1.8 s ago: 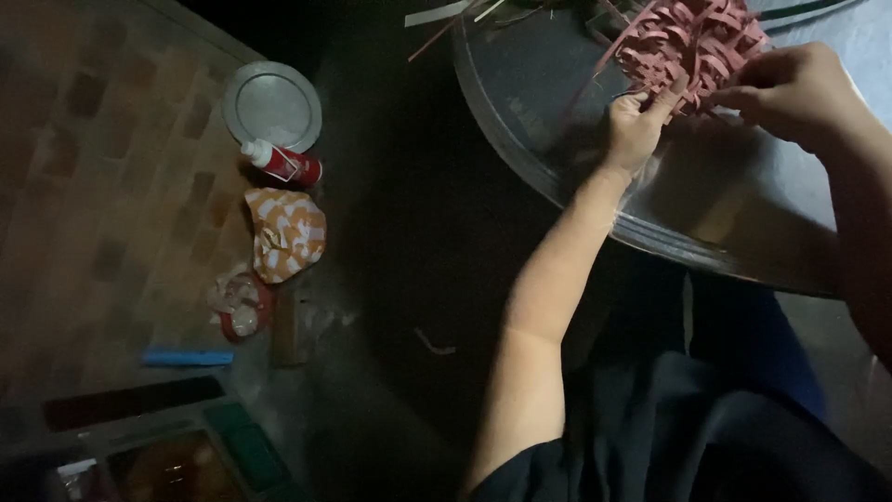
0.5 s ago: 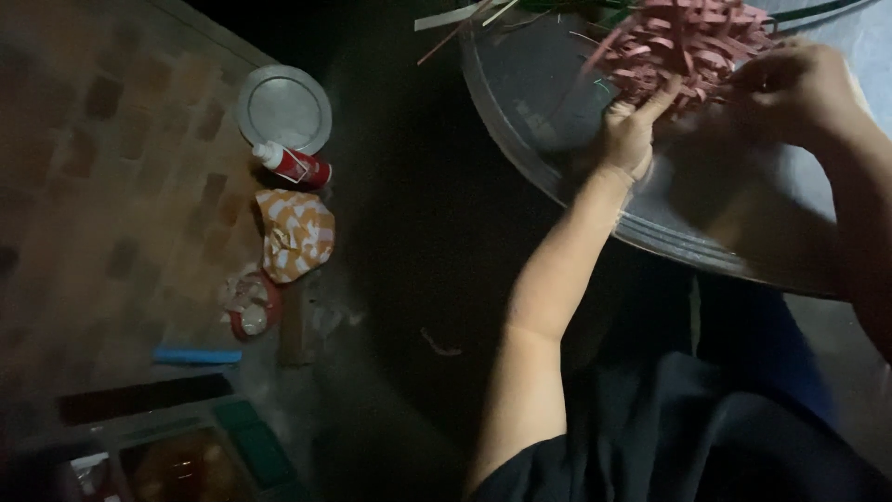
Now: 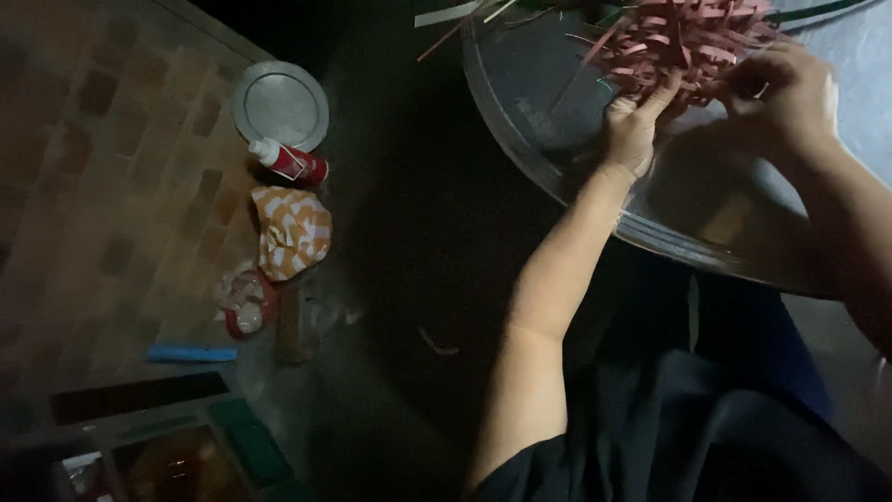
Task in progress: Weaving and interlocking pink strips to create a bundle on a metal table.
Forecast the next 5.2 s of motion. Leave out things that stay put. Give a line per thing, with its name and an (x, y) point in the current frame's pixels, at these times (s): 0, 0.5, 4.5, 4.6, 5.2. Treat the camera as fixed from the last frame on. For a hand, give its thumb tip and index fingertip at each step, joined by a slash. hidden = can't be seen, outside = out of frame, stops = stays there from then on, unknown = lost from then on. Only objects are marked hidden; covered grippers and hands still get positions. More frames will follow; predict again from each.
woven bundle of pink strips: (689, 45) (671, 45) (736, 18) (746, 17) (711, 26)
left hand: (677, 80)/(674, 67) (659, 78)/(657, 69) (678, 48)/(696, 27) (690, 47)/(709, 22) (687, 48)/(704, 40)
right hand: (717, 86)/(728, 88) (723, 80)/(719, 61) unknown

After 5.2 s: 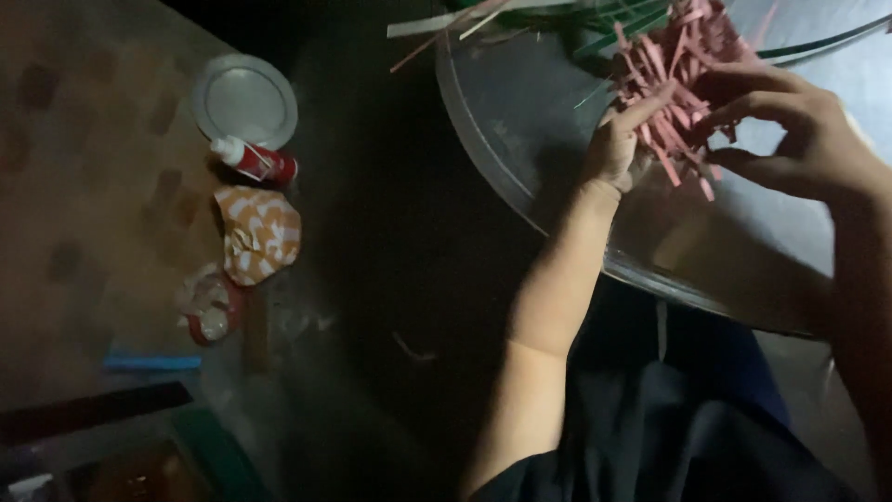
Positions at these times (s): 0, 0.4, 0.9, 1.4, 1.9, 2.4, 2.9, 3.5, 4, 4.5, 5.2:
woven bundle of pink strips: (686, 77) (630, 68) (629, 75) (643, 71) (636, 74) (658, 76) (672, 79) (685, 78) (675, 73) (670, 71) (657, 71)
left hand: (662, 95)/(678, 86) (616, 87)/(614, 79) (659, 104)/(655, 79) (688, 114)/(680, 79) (673, 104)/(652, 77) (690, 110)/(676, 83) (678, 121)/(689, 121) (683, 119)/(681, 89) (674, 106)/(677, 100) (663, 104)/(662, 96) (684, 114)/(685, 92)
right hand: (713, 156)/(709, 126) (723, 122)/(729, 108) (723, 118)/(729, 114) (730, 97)/(724, 88) (713, 119)/(708, 106) (716, 130)/(729, 108) (726, 101)/(737, 95) (730, 97)/(755, 92) (718, 88)/(781, 99) (723, 108)/(729, 94) (694, 125)/(699, 123)

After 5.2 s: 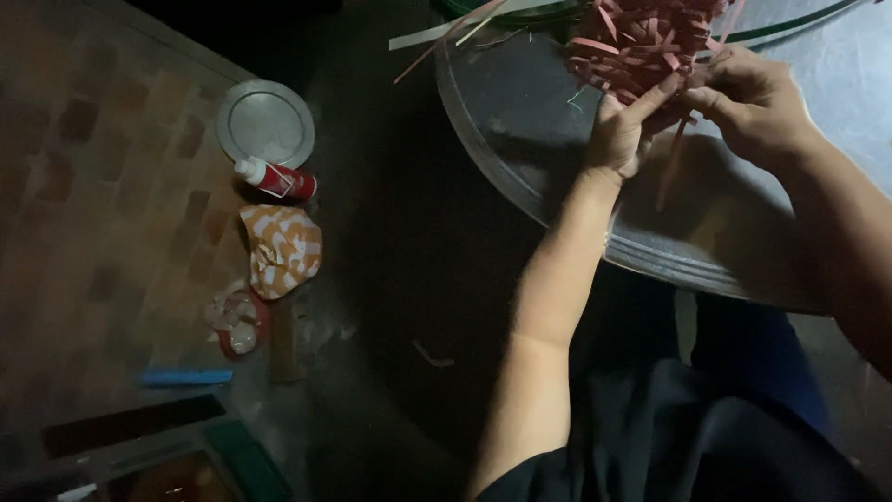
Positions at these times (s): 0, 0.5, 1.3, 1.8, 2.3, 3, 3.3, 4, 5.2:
woven bundle of pink strips: (647, 45) (644, 46) (677, 41) (690, 45) (671, 47) (634, 45) (647, 49) (671, 50) (694, 46)
left hand: (675, 84)/(675, 63) (674, 83)/(671, 59) (676, 79)/(685, 70) (700, 96)/(702, 64) (684, 85)/(663, 45) (648, 77)/(626, 54) (664, 83)/(642, 67) (672, 90)/(667, 57) (681, 87)/(675, 59)
right hand: (688, 95)/(693, 93) (687, 103)/(687, 93) (692, 74)/(694, 82) (711, 62)/(721, 68) (688, 84)/(705, 82) (735, 60)/(759, 74) (714, 80)/(702, 64) (714, 71)/(715, 67) (725, 79)/(725, 70)

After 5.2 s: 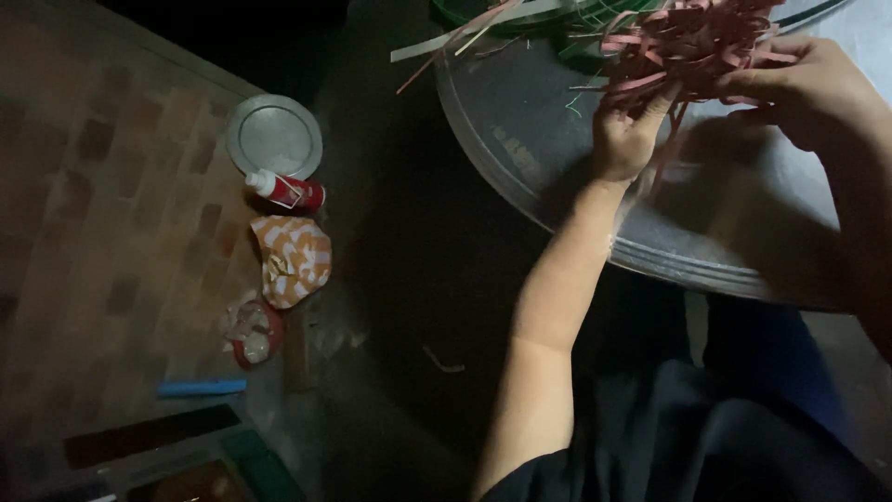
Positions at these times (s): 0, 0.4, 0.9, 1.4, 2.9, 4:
right hand: (720, 80)/(720, 71) (706, 71)/(723, 71) (707, 71)/(724, 58) (691, 89)/(710, 68) (718, 88)/(718, 78) (726, 83)/(712, 75)

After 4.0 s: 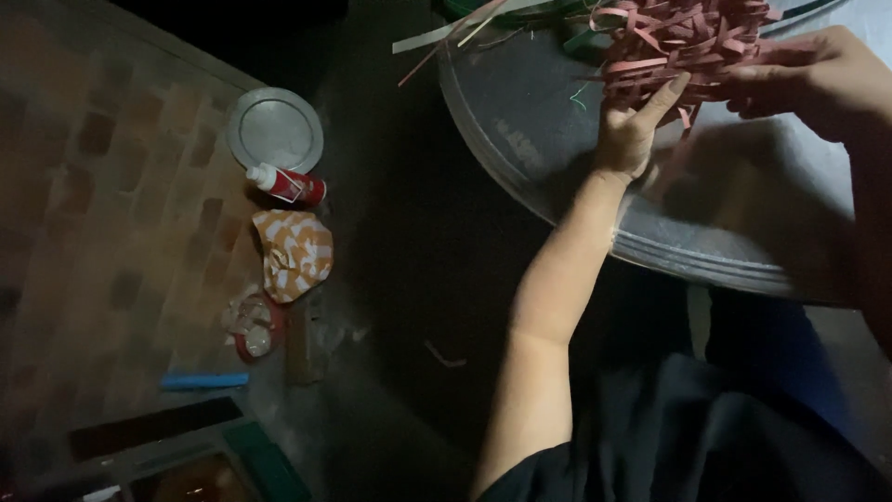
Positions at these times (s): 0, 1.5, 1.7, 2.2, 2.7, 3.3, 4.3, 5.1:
woven bundle of pink strips: (683, 46) (689, 39) (678, 42) (660, 47) (667, 44) (670, 46) (667, 48) (659, 46)
left hand: (683, 82)/(676, 49) (669, 81)/(664, 63) (657, 74)/(653, 70) (635, 81)/(625, 68) (665, 82)/(667, 78) (676, 83)/(676, 71) (659, 85)/(669, 78) (665, 83)/(664, 59)
right hand: (730, 77)/(715, 69) (789, 10)/(784, 17) (769, 30)/(755, 42) (732, 56)/(725, 38) (683, 93)/(681, 78) (692, 86)/(684, 84) (704, 72)/(733, 64) (713, 55)/(723, 54)

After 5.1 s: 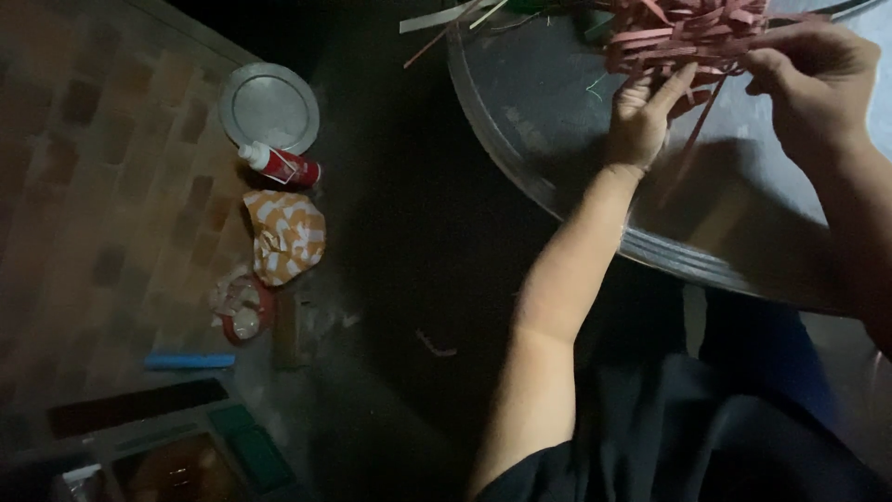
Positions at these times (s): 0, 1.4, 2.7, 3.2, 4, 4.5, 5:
woven bundle of pink strips: (686, 35) (707, 43) (684, 41) (691, 42) (670, 29) (692, 36) (704, 40)
left hand: (690, 74)/(691, 49) (697, 73)/(701, 47) (680, 63)/(680, 45) (692, 71)/(689, 43) (670, 59)/(659, 43) (694, 68)/(685, 36) (702, 68)/(694, 34)
right hand: (741, 47)/(751, 47) (722, 76)/(737, 93) (740, 68)/(740, 60) (729, 76)/(748, 72) (744, 52)/(738, 56) (752, 65)/(739, 72) (742, 63)/(739, 68)

